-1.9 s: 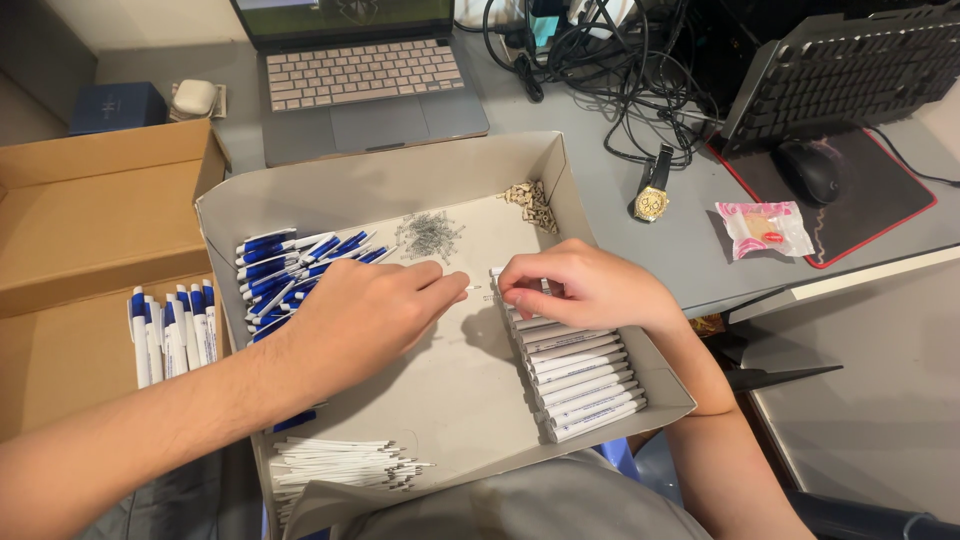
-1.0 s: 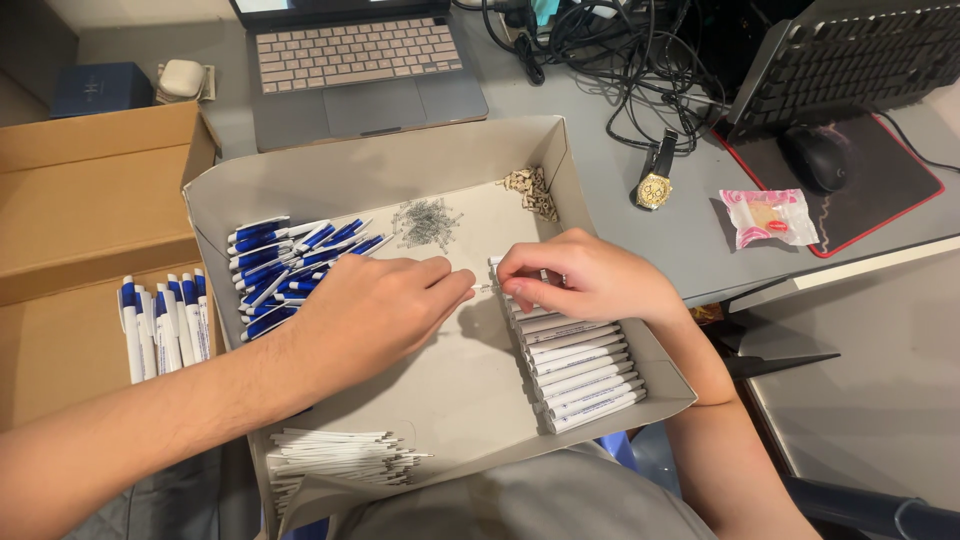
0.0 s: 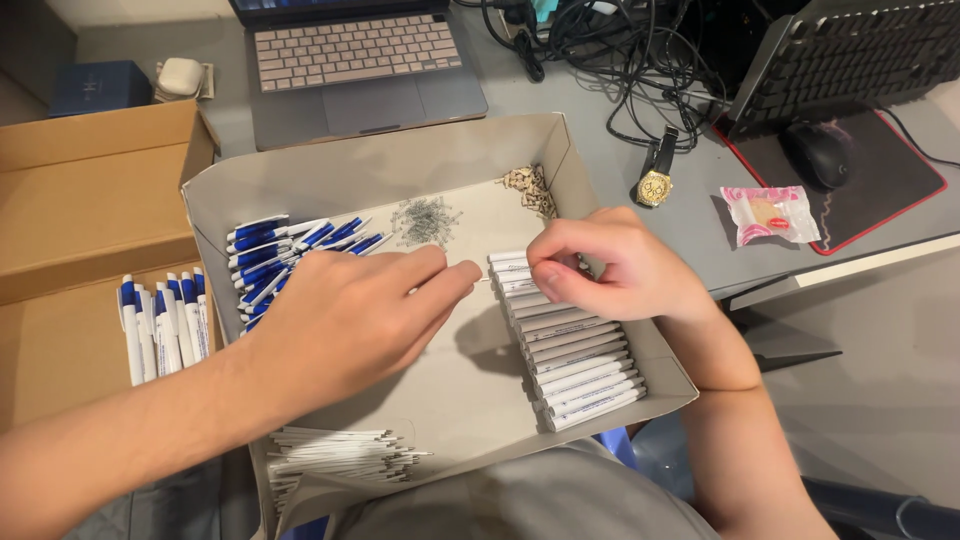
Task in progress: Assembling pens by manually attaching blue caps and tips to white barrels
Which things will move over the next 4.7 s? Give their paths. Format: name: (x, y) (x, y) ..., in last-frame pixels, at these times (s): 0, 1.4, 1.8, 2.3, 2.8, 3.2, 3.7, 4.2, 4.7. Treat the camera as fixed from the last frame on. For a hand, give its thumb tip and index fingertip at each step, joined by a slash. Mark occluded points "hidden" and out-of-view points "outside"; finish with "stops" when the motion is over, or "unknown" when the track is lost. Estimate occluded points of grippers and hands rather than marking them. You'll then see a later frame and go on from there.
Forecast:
thin white ink refill with spring: (482, 279) (451, 281) (425, 279) (403, 278) (404, 279) (404, 282) (405, 286) (404, 281) (415, 275)
white pen barrel: (518, 256) (518, 256) (518, 256) (518, 256) (508, 250) (509, 253) (512, 255) (497, 232) (481, 271)
left hand: (448, 281)/(451, 281) (427, 282)/(433, 273) (387, 286)/(393, 283) (369, 284)/(375, 278) (364, 285)/(370, 281) (365, 287)/(368, 287) (355, 284)/(366, 288) (371, 287)/(372, 285) (375, 272)/(378, 278)
right hand: (539, 264)/(543, 280) (473, 230)/(472, 234) (497, 253)/(499, 252) (500, 252)/(507, 252) (495, 242)/(506, 242) (498, 254)/(491, 249) (505, 251)/(500, 254) (495, 243)/(489, 230) (479, 270)/(451, 265)

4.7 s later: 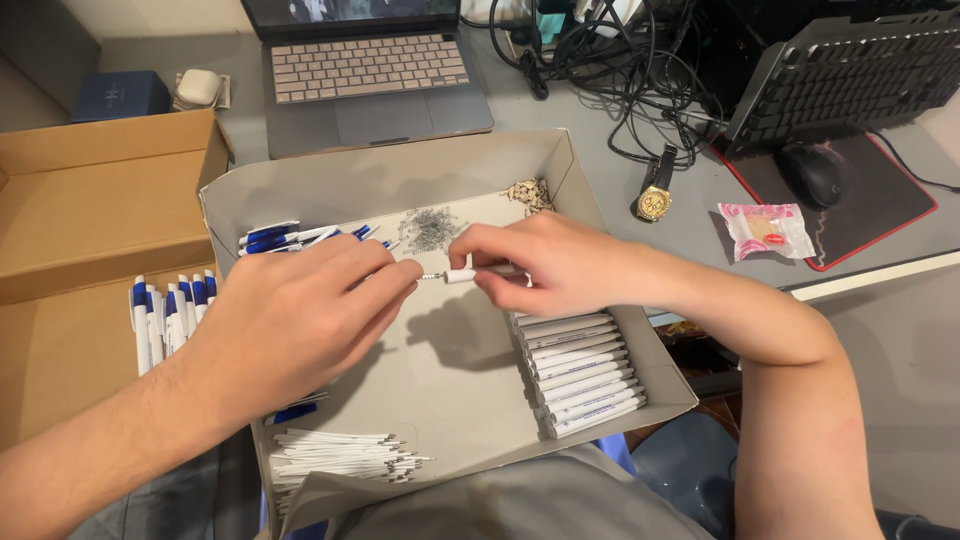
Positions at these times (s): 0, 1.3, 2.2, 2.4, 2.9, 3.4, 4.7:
white pen barrel: (492, 273) (473, 298) (451, 301) (451, 303) (440, 312) (441, 319) (453, 295)
left hand: (391, 273)/(394, 278) (433, 304)/(425, 290) (428, 304)/(411, 299) (433, 305)/(414, 298) (439, 305)/(403, 308) (441, 313)/(411, 315) (453, 319)/(446, 316)
right hand: (489, 274)/(461, 269) (470, 302)/(452, 285) (530, 171)/(519, 185) (527, 172)/(521, 193) (546, 172)/(526, 184) (531, 175)/(532, 200) (480, 289)/(467, 286)

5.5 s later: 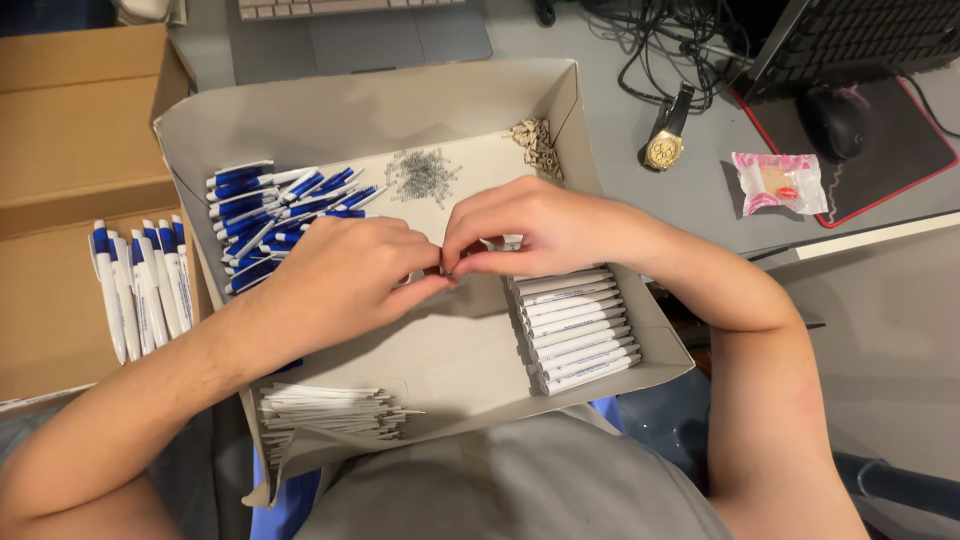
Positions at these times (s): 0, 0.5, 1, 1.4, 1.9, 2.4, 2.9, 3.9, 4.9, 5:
white pen barrel: (420, 274) (427, 272) (425, 276) (422, 274) (422, 275) (421, 275) (422, 270) (457, 259) (446, 284) (446, 284)
left hand: (445, 285)/(425, 278) (439, 282)/(424, 284) (447, 284)/(423, 289) (445, 281)/(418, 287) (446, 280)/(417, 287) (444, 281)/(426, 285) (437, 279)/(420, 273) (450, 266)/(435, 267) (310, 207)/(277, 225) (303, 205)/(289, 213)
right hand: (458, 271)/(448, 270) (454, 272)/(451, 276) (454, 275)/(454, 279) (454, 263)/(451, 270) (455, 267)/(446, 273) (456, 269)/(450, 279) (452, 271)/(443, 277) (453, 261)/(445, 262) (464, 262)/(458, 288) (466, 263)/(469, 284)

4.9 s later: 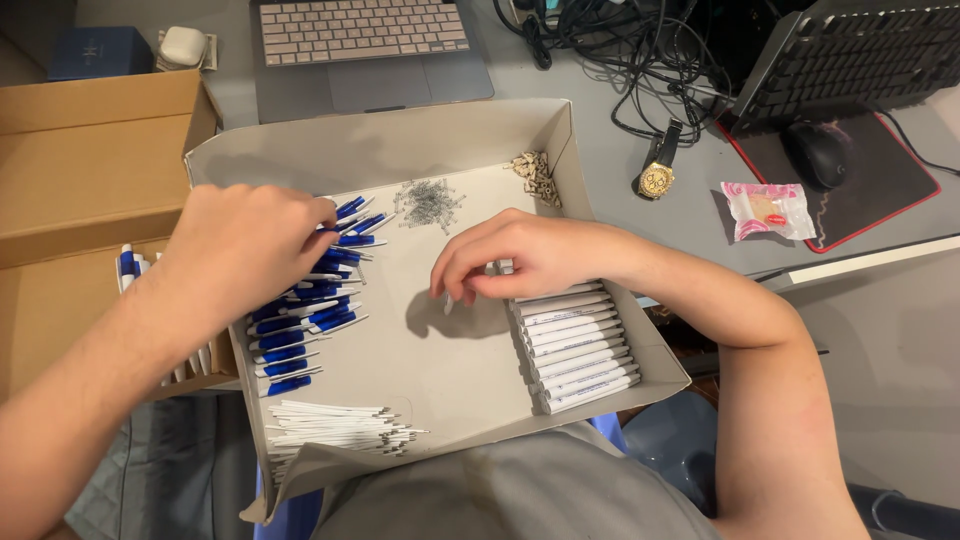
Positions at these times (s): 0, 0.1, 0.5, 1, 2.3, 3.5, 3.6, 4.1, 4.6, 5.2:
white pen barrel: (450, 300) (450, 300) (449, 301) (449, 301) (449, 303) (449, 300) (448, 300) (473, 258) (491, 249) (489, 256)
small beige pen mechanism piece: hidden hidden hidden hidden hidden (452, 285) (450, 289) (449, 253) (439, 248) hidden
blue pen cap with white clip: hidden hidden hidden hidden hidden hidden hidden (385, 236) (398, 253) (415, 265)
left hand: (324, 230)/(293, 247) (318, 229)/(303, 237) (332, 221)/(329, 217) (337, 227)/(333, 215) (333, 216)/(329, 214) (379, 239)/(364, 252) (381, 248)/(369, 253) (362, 253)/(393, 219) (396, 268)/(400, 236) (407, 277)/(417, 250)
right hand: (467, 279)/(461, 304) (469, 280)/(472, 300) (468, 285)/(475, 300) (468, 287)/(474, 302) (464, 291)/(478, 304) (454, 296)/(441, 298) (452, 298)/(431, 303) (457, 269)/(425, 257) (461, 262)/(432, 238) (456, 277)/(428, 244)

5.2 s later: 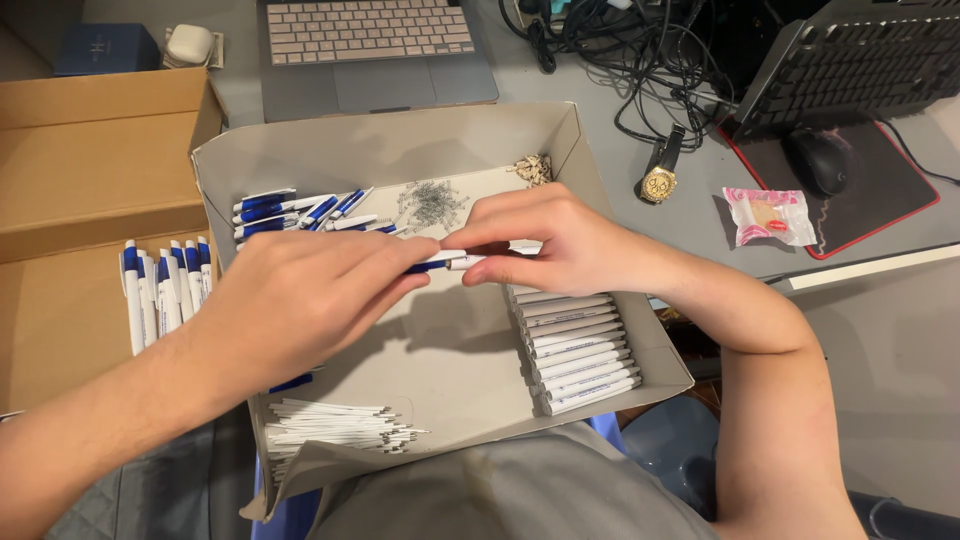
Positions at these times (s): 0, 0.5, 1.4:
blue pen cap with white clip: (425, 266) (429, 276) (368, 277)
left hand: (417, 277)/(427, 251) (424, 288)/(436, 265) (390, 286)/(397, 265)
right hand: (465, 278)/(437, 245) (464, 287)/(474, 258) (501, 266)/(481, 246)

